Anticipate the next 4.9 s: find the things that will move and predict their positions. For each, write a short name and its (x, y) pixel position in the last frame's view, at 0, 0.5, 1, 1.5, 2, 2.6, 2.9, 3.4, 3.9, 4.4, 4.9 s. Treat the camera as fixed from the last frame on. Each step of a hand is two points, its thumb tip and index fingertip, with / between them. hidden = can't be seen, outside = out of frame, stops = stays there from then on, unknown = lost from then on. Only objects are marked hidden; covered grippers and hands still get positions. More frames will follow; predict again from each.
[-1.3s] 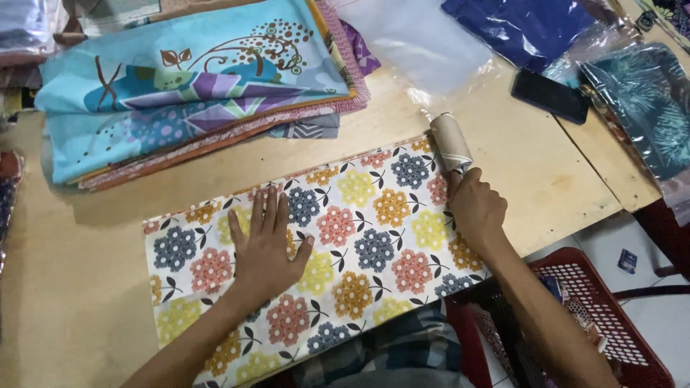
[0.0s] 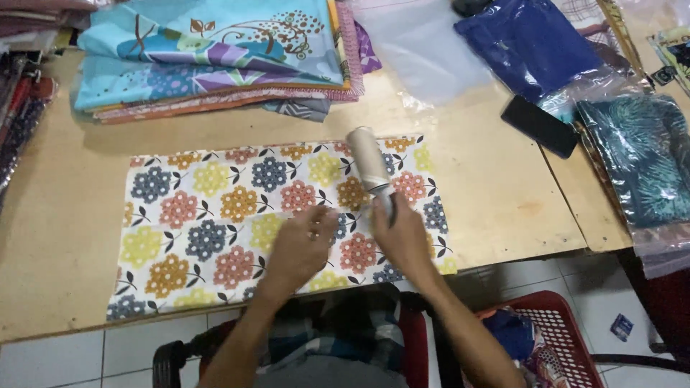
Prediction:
beige lint roller: (369, 161) (348, 170) (373, 171) (367, 172) (306, 163) (184, 156) (151, 159) (265, 189) (305, 207) (192, 196) (109, 213)
left hand: (339, 215)/(334, 214) (365, 207)/(357, 222) (377, 204)/(360, 209) (369, 209)/(355, 215) (308, 199)/(289, 203) (193, 195)/(174, 201) (165, 198)/(132, 188) (270, 227)/(267, 242) (311, 242)/(282, 246) (202, 234)/(180, 243) (120, 245)/(104, 261)
right hand: (369, 204)/(379, 211) (391, 227)/(389, 225) (393, 171)/(390, 144) (388, 169)/(388, 142) (390, 168)/(390, 142) stops

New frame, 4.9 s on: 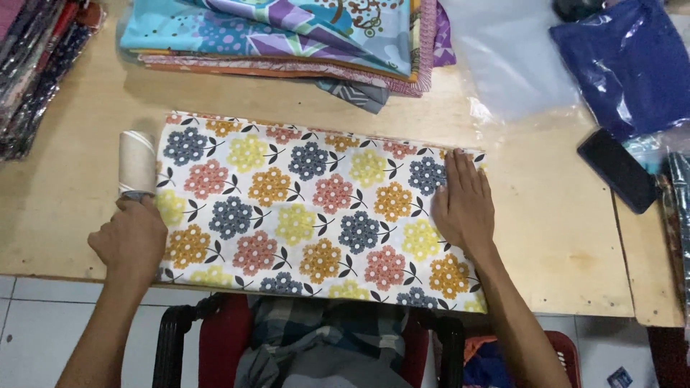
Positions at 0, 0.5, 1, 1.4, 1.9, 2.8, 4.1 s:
beige lint roller: (137, 165) (310, 179) (303, 179) (249, 155) (185, 137) (163, 131) (317, 230)
left hand: (144, 201)/(126, 212) (296, 233)/(287, 240) (299, 214)/(277, 223) (248, 192)/(229, 200) (185, 173)/(168, 183) (166, 165)/(149, 177) (312, 269)/(288, 258)

